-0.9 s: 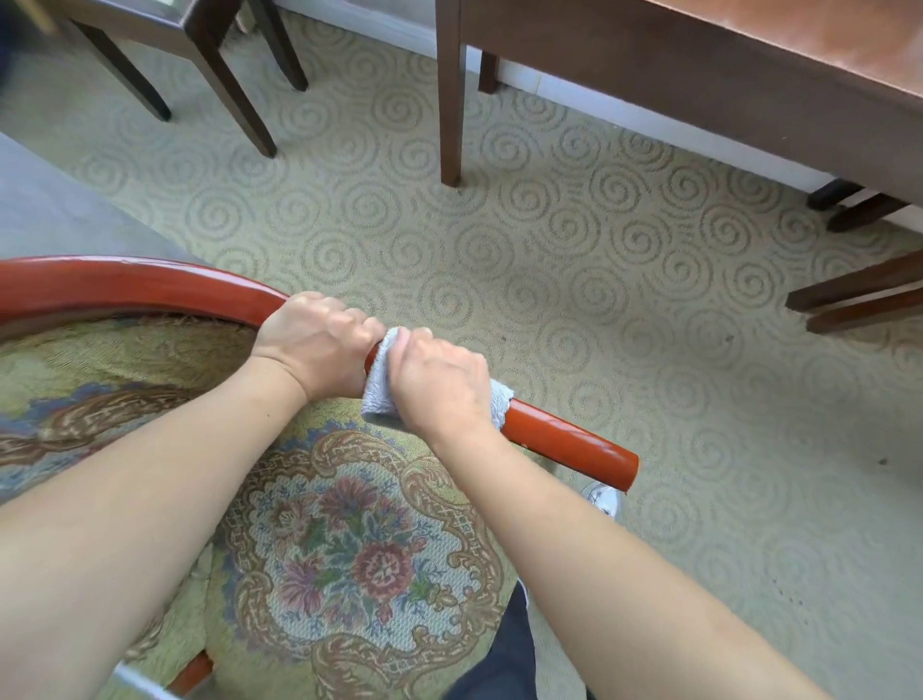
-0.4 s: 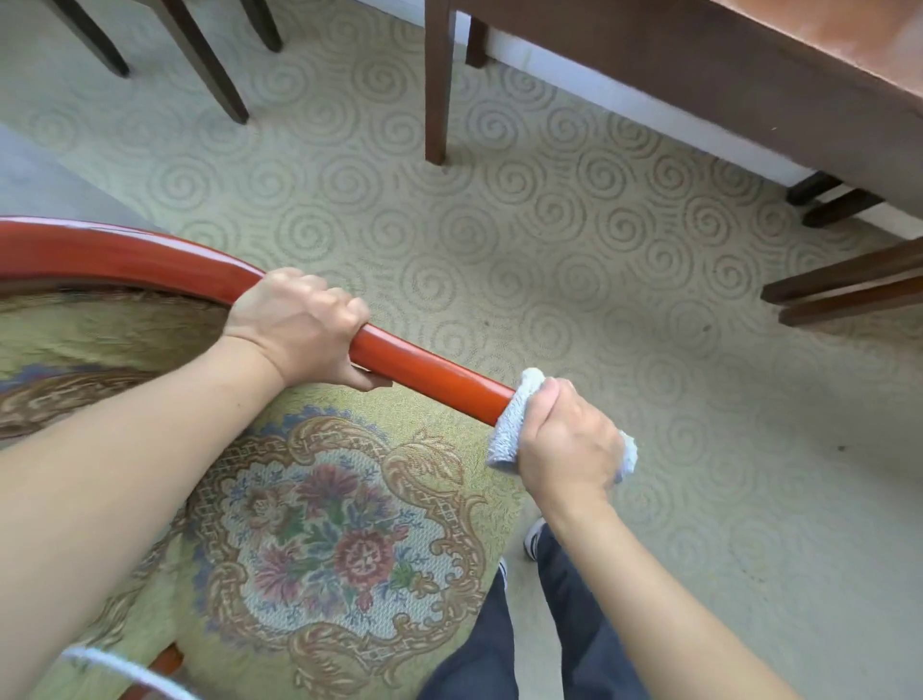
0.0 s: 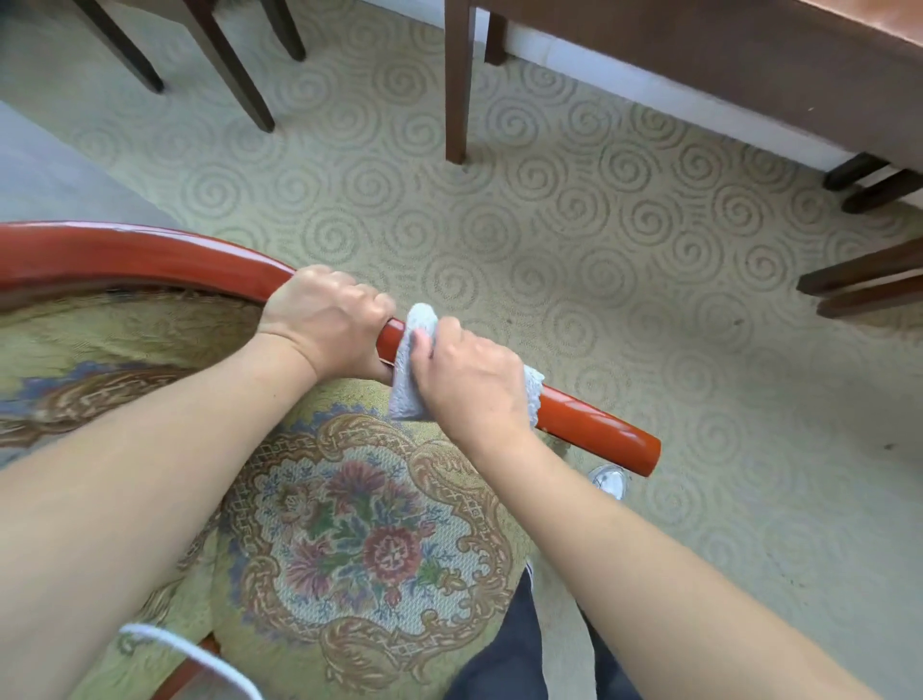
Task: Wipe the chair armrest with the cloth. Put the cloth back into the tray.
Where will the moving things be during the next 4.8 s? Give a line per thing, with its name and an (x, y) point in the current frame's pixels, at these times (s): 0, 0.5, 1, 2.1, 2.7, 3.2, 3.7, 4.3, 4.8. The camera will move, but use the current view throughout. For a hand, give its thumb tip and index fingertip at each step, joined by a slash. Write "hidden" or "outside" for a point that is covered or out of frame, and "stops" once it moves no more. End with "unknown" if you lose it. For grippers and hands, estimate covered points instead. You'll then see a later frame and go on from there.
light blue-grey cloth: (454, 375) (594, 427) (483, 384) outside hidden outside outside outside outside
left hand: (398, 342)/(356, 331) (401, 383)/(356, 330) (403, 366)/(354, 330) outside unknown
right hand: (431, 329)/(449, 362) (599, 388)/(590, 415) (456, 346)/(480, 372) outside unknown

